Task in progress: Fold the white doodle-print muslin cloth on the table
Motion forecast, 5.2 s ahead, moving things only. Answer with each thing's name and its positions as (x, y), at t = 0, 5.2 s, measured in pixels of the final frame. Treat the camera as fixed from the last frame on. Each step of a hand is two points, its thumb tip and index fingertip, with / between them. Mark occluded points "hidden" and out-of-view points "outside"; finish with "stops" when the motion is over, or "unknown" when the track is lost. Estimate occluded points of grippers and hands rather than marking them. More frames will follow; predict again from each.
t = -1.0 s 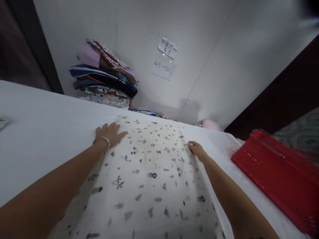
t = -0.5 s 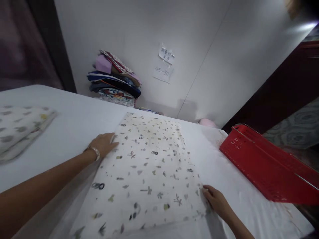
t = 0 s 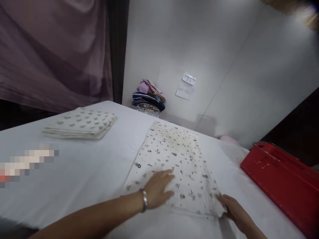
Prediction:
white doodle-print muslin cloth: (172, 159) (172, 147)
right hand: (216, 196)/(222, 203) (227, 189)/(221, 183)

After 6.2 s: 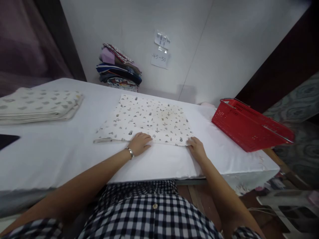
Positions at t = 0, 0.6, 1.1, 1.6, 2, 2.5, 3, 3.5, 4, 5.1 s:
left hand: (149, 145)/(152, 141) (153, 134)/(152, 137) (151, 129)/(152, 130) (161, 141)/(160, 142) (159, 135)/(159, 138) (165, 142)/(168, 143) (169, 138)/(168, 140) (168, 139)/(169, 141) (168, 139)/(168, 141) (172, 144)/(173, 143)
right hand: (190, 145)/(187, 142) (187, 139)/(185, 137) (186, 136)/(185, 132) (183, 143)/(179, 142) (182, 141)/(179, 139) (182, 136)/(180, 134) (181, 137)/(179, 136) (178, 141)/(176, 139) (188, 142)/(185, 142) (191, 149)/(188, 146)

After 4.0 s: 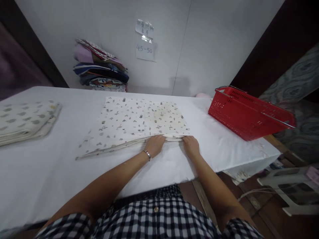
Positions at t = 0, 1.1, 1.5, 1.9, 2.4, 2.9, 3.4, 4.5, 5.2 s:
left hand: (163, 141)/(163, 143) (168, 146)/(168, 144) (181, 144)/(183, 145) (183, 142)/(183, 143) (189, 143)/(189, 143) (193, 145)/(193, 147) (191, 150)/(193, 147) (182, 141)/(182, 138) (184, 139)/(181, 141)
right hand: (185, 141)/(182, 141) (189, 148)/(185, 145) (191, 146)/(187, 144) (194, 145)/(192, 142) (194, 143)/(192, 141) (195, 143)/(192, 142) (194, 143)/(191, 142) (195, 143)/(192, 145) (192, 144)/(192, 140)

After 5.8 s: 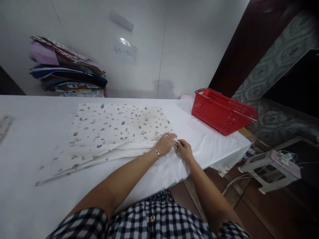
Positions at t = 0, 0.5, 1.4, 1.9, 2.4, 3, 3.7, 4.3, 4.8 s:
white doodle-print muslin cloth: (116, 132) (117, 132) (118, 132) (119, 131) (121, 132) (123, 132) (123, 132) (121, 135) (121, 136)
left hand: (173, 142)/(175, 143) (175, 142)/(177, 142) (177, 142)/(179, 140) (156, 148)/(161, 145) (126, 148)/(132, 145) (116, 146)/(120, 141) (132, 154)/(134, 155) (123, 166)/(129, 166) (133, 163)/(138, 162)
right hand: (177, 143)/(176, 142) (179, 142)/(177, 141) (181, 144)/(181, 138) (182, 146)/(179, 140) (183, 147)/(179, 144) (176, 144)/(174, 142) (174, 141)/(172, 140) (175, 147)/(172, 146) (176, 150)/(171, 146)

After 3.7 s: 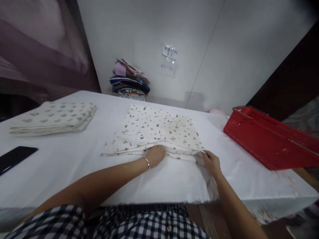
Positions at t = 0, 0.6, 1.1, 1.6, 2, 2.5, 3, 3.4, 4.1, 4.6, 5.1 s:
left hand: (161, 153)/(162, 155) (154, 161)/(158, 163) (162, 162)/(166, 163) (165, 162)/(166, 165) (167, 164)/(170, 165) (189, 165)/(189, 166) (191, 170)/(192, 170) (190, 170)/(191, 169) (189, 169)/(192, 170) (189, 171)/(191, 172) (193, 166)/(194, 164)
right hand: (202, 153)/(200, 152) (203, 160)/(199, 158) (203, 164)/(198, 157) (213, 161)/(209, 159) (213, 165)/(207, 163) (213, 163)/(207, 161) (212, 168)/(207, 157) (205, 170)/(202, 161) (199, 177)/(198, 171) (204, 176)/(200, 172) (204, 177)/(200, 173)

